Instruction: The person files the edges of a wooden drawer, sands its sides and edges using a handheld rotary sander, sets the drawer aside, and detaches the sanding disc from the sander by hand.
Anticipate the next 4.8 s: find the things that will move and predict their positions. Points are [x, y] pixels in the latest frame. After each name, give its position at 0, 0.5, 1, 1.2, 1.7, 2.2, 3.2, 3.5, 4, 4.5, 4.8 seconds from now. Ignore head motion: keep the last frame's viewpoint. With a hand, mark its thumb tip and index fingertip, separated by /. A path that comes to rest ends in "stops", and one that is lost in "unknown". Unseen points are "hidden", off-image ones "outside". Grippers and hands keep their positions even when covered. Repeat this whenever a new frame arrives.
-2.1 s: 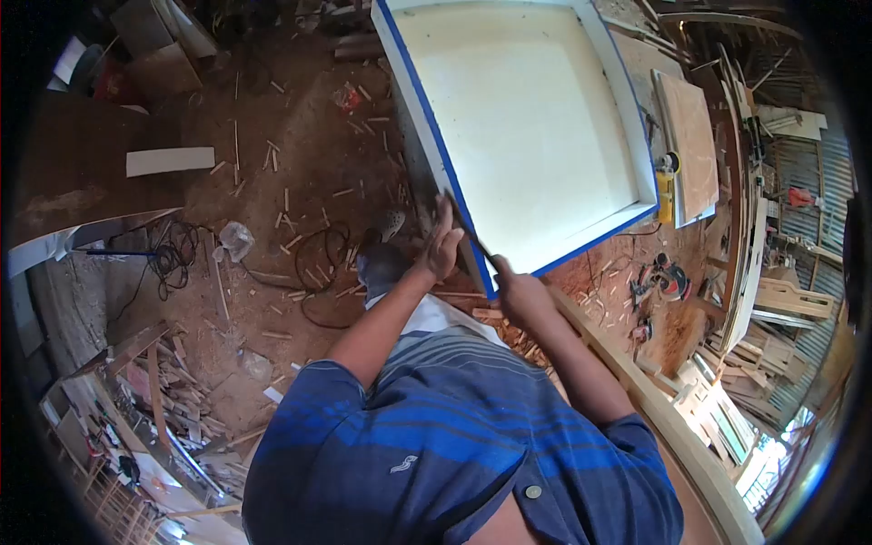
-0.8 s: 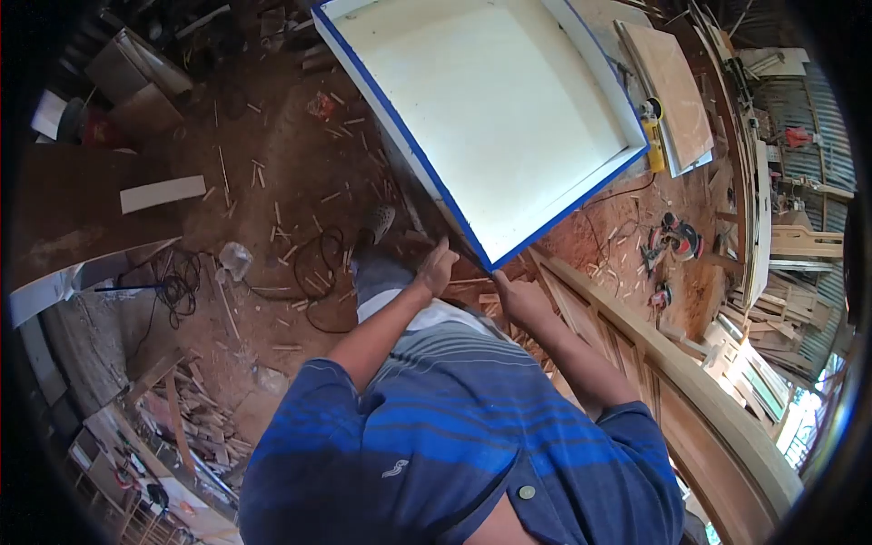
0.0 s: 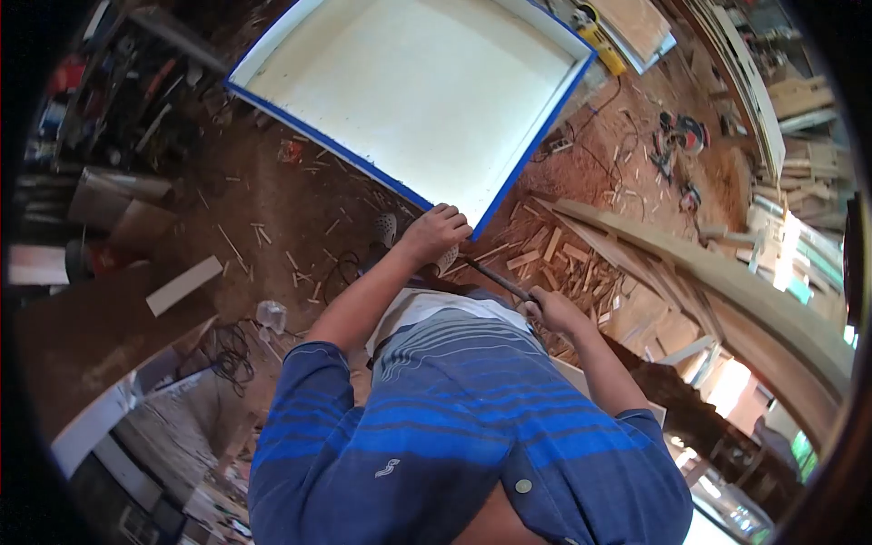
metal hand file: [500, 281] [529, 273] [542, 278] [534, 287] [506, 309] [512, 296] [522, 276] [516, 285] [506, 283] [510, 283] [513, 281]
left hand: [461, 239]/[468, 231] [466, 242]/[484, 236] [479, 248]/[480, 245] [478, 249]/[483, 242] [505, 242]/[506, 243] [470, 200]/[474, 198] [471, 245]/[477, 233] [468, 246]/[479, 237] [465, 250]/[476, 250] [462, 237]/[469, 238] [466, 242]/[473, 238]
right hand: [529, 305]/[533, 301] [519, 310]/[529, 310] [515, 307]/[521, 316] [505, 311]/[508, 321] [473, 324]/[471, 335] [475, 298]/[475, 309] [486, 268]/[489, 275] [480, 277]/[482, 283] stops

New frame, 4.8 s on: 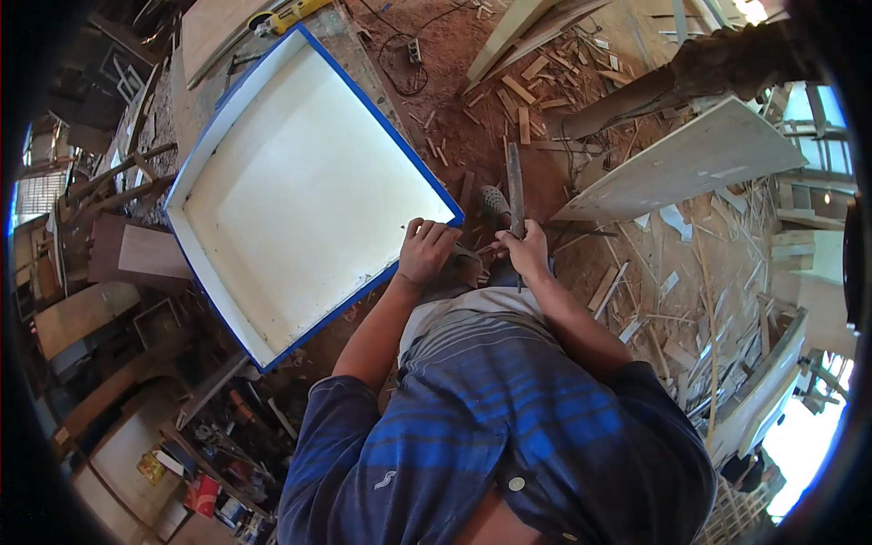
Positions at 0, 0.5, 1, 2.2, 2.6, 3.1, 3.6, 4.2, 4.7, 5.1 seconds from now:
white wooden drawer with blue edges: [305, 198] [305, 198] [305, 198] [296, 182] [291, 177] [279, 161] [278, 157] [274, 149] [277, 155] [270, 151]
metal hand file: [516, 196] [511, 196] [502, 180] [259, 46] [267, 37] [282, 26] [282, 26] [282, 26] [267, 39] [250, 53]
left hand: [456, 237]/[454, 230] [452, 224]/[445, 222] [443, 203]/[429, 203] [365, 93]/[350, 96] [365, 94]/[350, 95] [369, 95]/[354, 98] [369, 96]/[354, 99] [367, 96]/[353, 99] stops
right hand: [500, 232]/[509, 229] [499, 232]/[507, 230] [494, 219]/[502, 217] [279, 31]/[270, 29] [286, 15]/[285, 14] [300, 25]/[301, 24] [306, 35]/[306, 29] [300, 27]/[299, 23] [258, 36]/[259, 35] [261, 48]/[261, 47]

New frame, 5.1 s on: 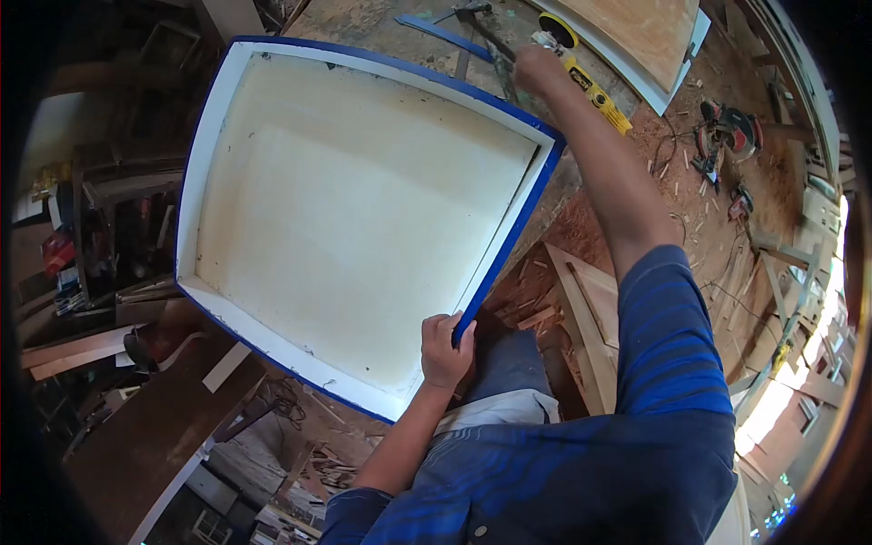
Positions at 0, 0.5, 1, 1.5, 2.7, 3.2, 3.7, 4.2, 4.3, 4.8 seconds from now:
white wooden drawer with blue edges: [356, 218] [356, 207] [354, 199] [351, 199] [348, 206] [335, 214] stops
metal hand file: [501, 46] [680, 136] [598, 94] [608, 89] [468, 65] hidden hidden hidden hidden hidden
yellow rotary sander: [583, 82] [583, 82] [583, 82] [583, 82] [616, 136] outside outside outside outside [320, 535]
left hand: [471, 325]/[458, 317] [543, 254]/[507, 216] [565, 165]/[542, 165] [566, 157]/[542, 160] [572, 169]/[555, 152] [500, 425]/[486, 433] [316, 503]/[309, 497] [270, 507]/[271, 500] [275, 504]/[275, 492] [295, 518]/[301, 516]
right hand: [515, 65]/[517, 59] [660, 155]/[662, 144] [595, 121]/[592, 114] [600, 113]/[601, 101] [604, 151]/[615, 146] outside outside outside outside [318, 541]/[327, 532]

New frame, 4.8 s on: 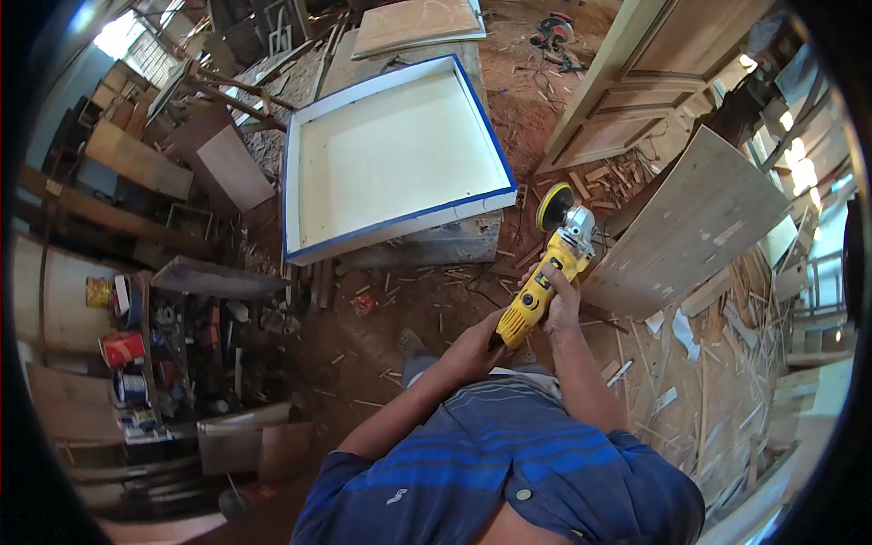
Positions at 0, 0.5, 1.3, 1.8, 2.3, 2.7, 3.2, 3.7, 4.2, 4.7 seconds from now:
white wooden drawer with blue edges: [391, 159] [391, 159] [390, 166] [383, 179] [384, 175] [386, 170] stops
yellow rotary sander: [545, 279] [431, 292] [434, 331] [364, 324] [342, 276] [371, 272] [408, 267] [445, 259] [458, 250] [455, 262]
left hand: [510, 346]/[509, 310] [396, 333]/[401, 311] [380, 235]/[382, 230] [339, 254]/[339, 250] [332, 250]/[333, 255] [333, 251]/[330, 256] [335, 250]/[332, 255] [337, 249]/[333, 254] [339, 246]/[336, 252] [342, 255]/[335, 252]
right hand: [545, 270]/[543, 256] [440, 275]/[443, 276] [437, 319]/[444, 321] [376, 316]/[379, 316] [354, 269]/[358, 267] [386, 264]/[386, 263] [424, 257]/[422, 257] [464, 249]/[458, 249] [476, 240]/[469, 242] [473, 254]/[467, 255]

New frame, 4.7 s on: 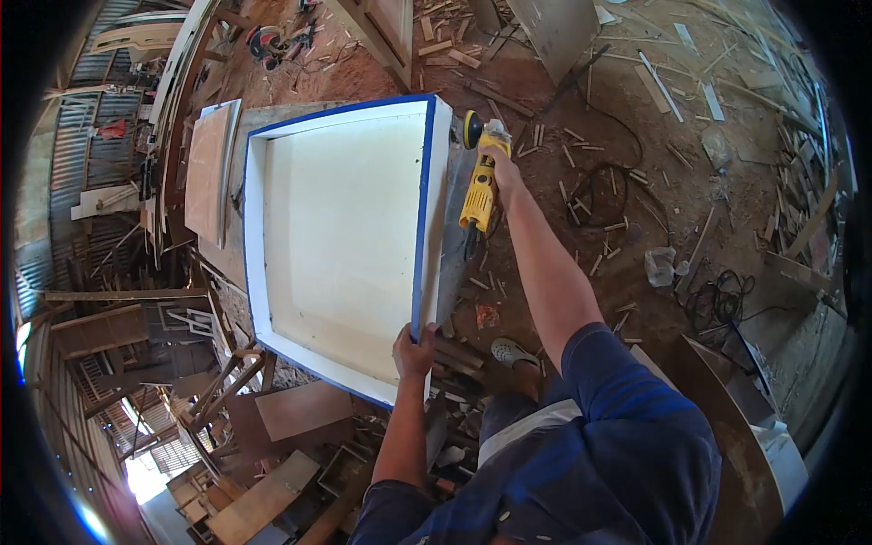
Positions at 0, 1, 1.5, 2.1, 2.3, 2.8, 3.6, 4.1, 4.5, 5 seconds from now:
white wooden drawer with blue edges: [341, 243] [349, 258] [347, 270] [351, 269] [349, 273] [349, 315] [346, 337] stops
yellow rotary sander: [485, 174] [482, 216] [465, 323] [481, 200] [475, 238] [451, 382] [441, 441] [438, 451] stops
left hand: [427, 324]/[421, 332] [435, 344]/[426, 346] [432, 346]/[427, 349] [430, 344]/[426, 349] [429, 343]/[426, 346] [418, 351]/[425, 348] [394, 406]/[394, 405] stops
right hand: [482, 148]/[480, 158] [477, 188]/[473, 199] [461, 304]/[458, 308] [475, 172]/[473, 181] [468, 211]/[468, 218] [448, 367]/[450, 366] [436, 433]/[436, 430] [433, 445]/[434, 441] [430, 447]/[432, 442] [427, 449]/[429, 442]

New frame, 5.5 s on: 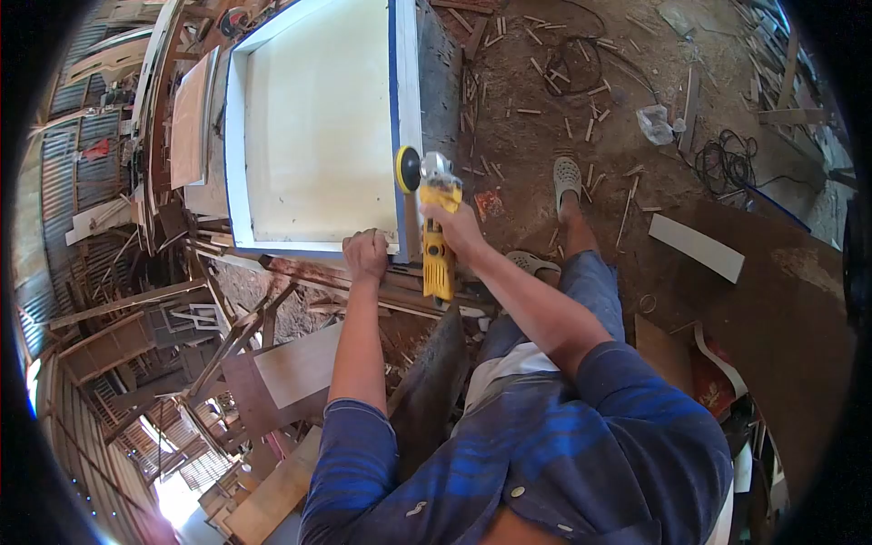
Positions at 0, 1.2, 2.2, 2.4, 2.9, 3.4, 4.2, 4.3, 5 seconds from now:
white wooden drawer with blue edges: [316, 131] [320, 129] [320, 121] [320, 110] [317, 100] [318, 101] [313, 80] [312, 77] [311, 69]
yellow rotary sander: [437, 225] [448, 258] [440, 258] [437, 208] [432, 122] [433, 142] [430, 71] [430, 51] [426, 38]
left hand: [379, 232]/[381, 245] [380, 232]/[383, 246] [373, 218]/[392, 229] [384, 202]/[399, 214] [404, 196]/[399, 218] [398, 194]/[400, 211] [399, 124]/[397, 153] [402, 125]/[396, 154] [407, 122]/[395, 146]
right hand: [424, 209]/[425, 207] [438, 243]/[440, 244] [428, 246]/[429, 242] [424, 194]/[425, 192] [418, 102]/[421, 107] [420, 127]/[420, 131] [417, 53]/[418, 62] [416, 35]/[418, 45] [414, 23]/[417, 32]

